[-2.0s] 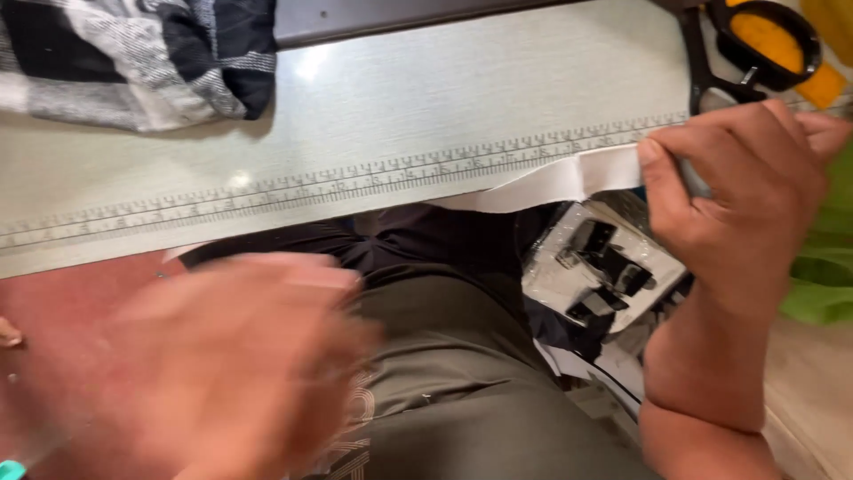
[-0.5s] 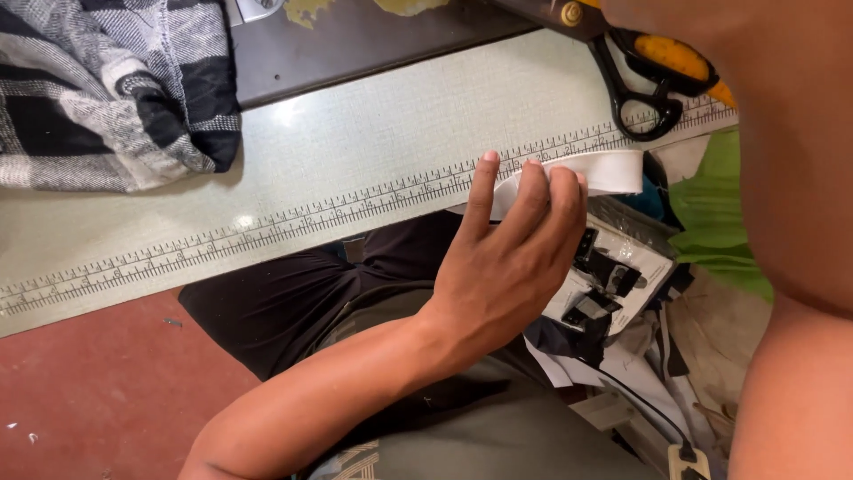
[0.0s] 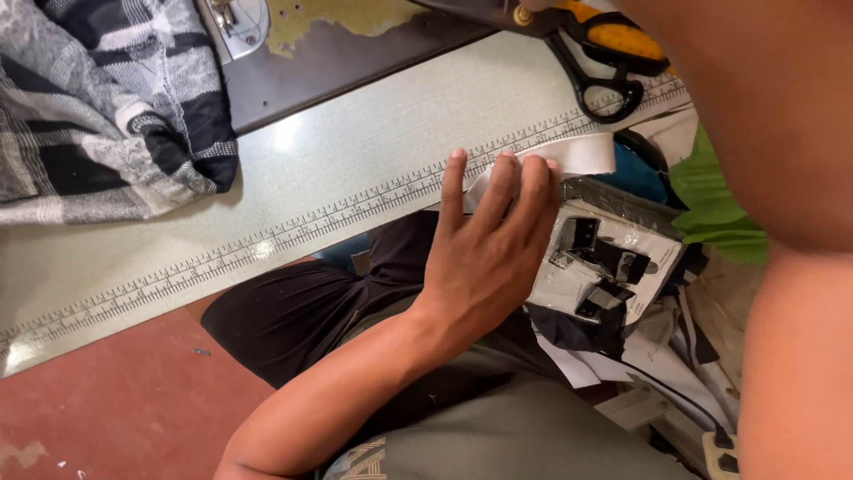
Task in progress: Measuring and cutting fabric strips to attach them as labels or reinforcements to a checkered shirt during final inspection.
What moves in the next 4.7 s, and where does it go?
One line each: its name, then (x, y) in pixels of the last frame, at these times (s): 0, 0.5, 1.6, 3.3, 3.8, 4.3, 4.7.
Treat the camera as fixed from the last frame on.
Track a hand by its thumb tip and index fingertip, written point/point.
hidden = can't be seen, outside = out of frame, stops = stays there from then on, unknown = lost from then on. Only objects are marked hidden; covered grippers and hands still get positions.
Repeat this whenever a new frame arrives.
white elastic strip: (580, 155) (561, 164) (507, 159) (450, 225) (448, 222) (271, 353) (205, 309)
orange tailor's chalk: hidden (610, 58) (570, 124) hidden hidden hidden outside
yellow ruler: (624, 40) (624, 40) (624, 40) hidden hidden (512, 205) (363, 327)
left hand: (531, 209)/(545, 166) (528, 202)/(531, 172) (516, 187)/(526, 158) (358, 210)/(363, 227) (353, 235)/(356, 230) (269, 351)/(178, 337) (268, 399)/(99, 327)

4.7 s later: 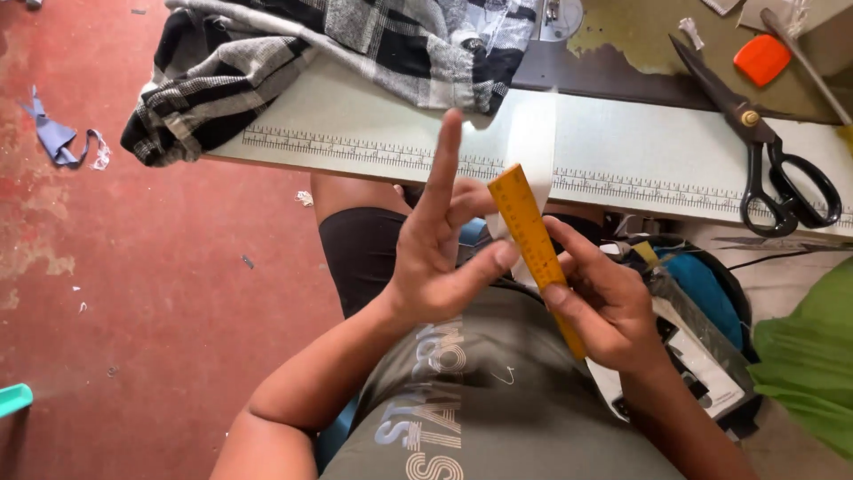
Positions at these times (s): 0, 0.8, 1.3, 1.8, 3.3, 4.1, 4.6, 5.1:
white elastic strip: (530, 153) (514, 188) (507, 210) (524, 238) (509, 206) (541, 184) (496, 199) (513, 231)
yellow ruler: (537, 256) (517, 246) (516, 253) hidden (552, 193) (551, 247) (557, 273) (563, 297)
black and white checkered garment: (333, 53) (333, 53) (333, 53) (333, 53) (311, 130) (348, 118) (354, 119) (373, 142)
left hand: (507, 242)/(454, 131) (479, 232)/(430, 87) (524, 201)/(526, 154) (547, 241)/(551, 221) (380, 189)/(398, 211) (449, 134)/(433, 113) (468, 171)/(376, 184) (398, 168)/(363, 135)
right hand: (549, 289)/(549, 225) (523, 270)/(528, 227) (519, 266)/(527, 230) (528, 253)/(507, 241) (441, 108)/(466, 133) (547, 209)/(524, 217) (511, 218)/(511, 239) (525, 242)/(502, 263)

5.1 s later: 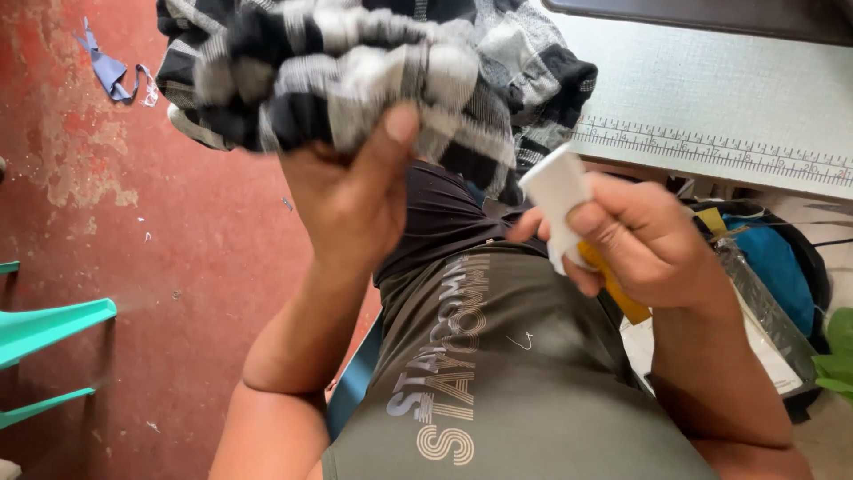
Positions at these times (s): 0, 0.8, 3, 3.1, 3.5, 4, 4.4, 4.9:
white elastic strip: (557, 197) (599, 220) (545, 174) (541, 181) (552, 203) (550, 221) (636, 225) (550, 221)
yellow ruler: (610, 277) (632, 283) hidden hidden hidden (563, 235) (557, 236) (550, 238)
black and white checkered garment: (380, 83) (395, 104) (470, 198) (471, 203) (466, 219) (450, 227) (447, 213) (444, 223)
left hand: (417, 116)/(375, 72) (501, 293)/(553, 284) unknown
right hand: (571, 212)/(540, 233) (614, 237)/(576, 248) (559, 165)/(538, 167) (558, 177)/(538, 171) (563, 204)/(542, 201) (601, 239)/(629, 203) (541, 219)/(581, 246) (565, 241)/(557, 188)

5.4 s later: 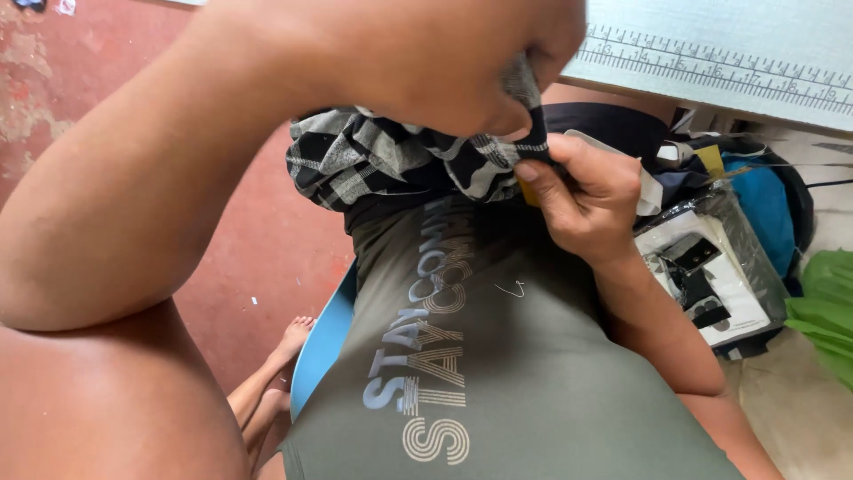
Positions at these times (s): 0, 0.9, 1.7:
white elastic strip: (642, 184) (623, 181) (608, 183)
black and white checkered garment: (407, 157) (401, 153) (392, 171)
left hand: (512, 112)/(532, 71) (555, 124)/(544, 89) (488, 132)/(505, 109)
right hand: (523, 161)/(525, 147) (533, 171)/(542, 182) (517, 174)/(503, 147)

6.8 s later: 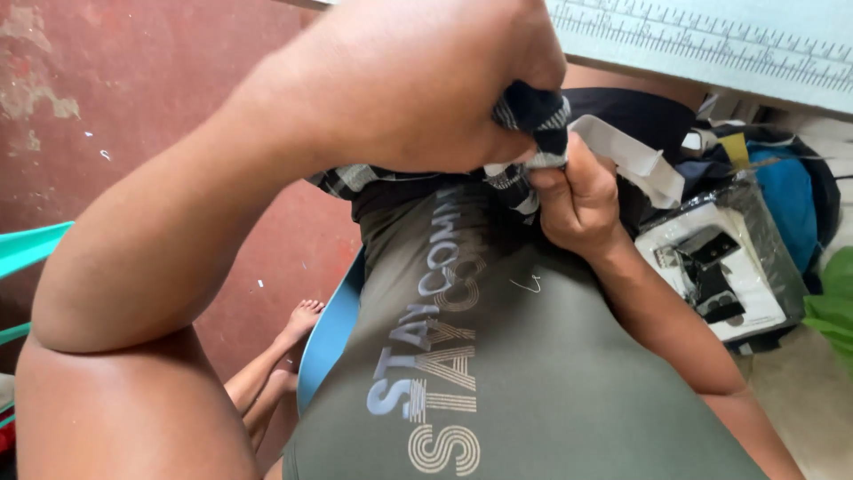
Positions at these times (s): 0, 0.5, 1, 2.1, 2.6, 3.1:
white elastic strip: (624, 153) (622, 145) (622, 157) (621, 164) (607, 165) (593, 165)
black and white checkered garment: (460, 173) (513, 160) (474, 176) (527, 153) (423, 105) hidden
left hand: (520, 140)/(477, 95) (546, 117)/(535, 87) (503, 144)/(507, 107) (535, 146)/(543, 102) unknown
right hand: (540, 166)/(537, 159) (555, 200)/(573, 156) (520, 168)/(501, 151) (544, 172)/(530, 158) (571, 168)/(576, 154) (583, 186)/(592, 145)

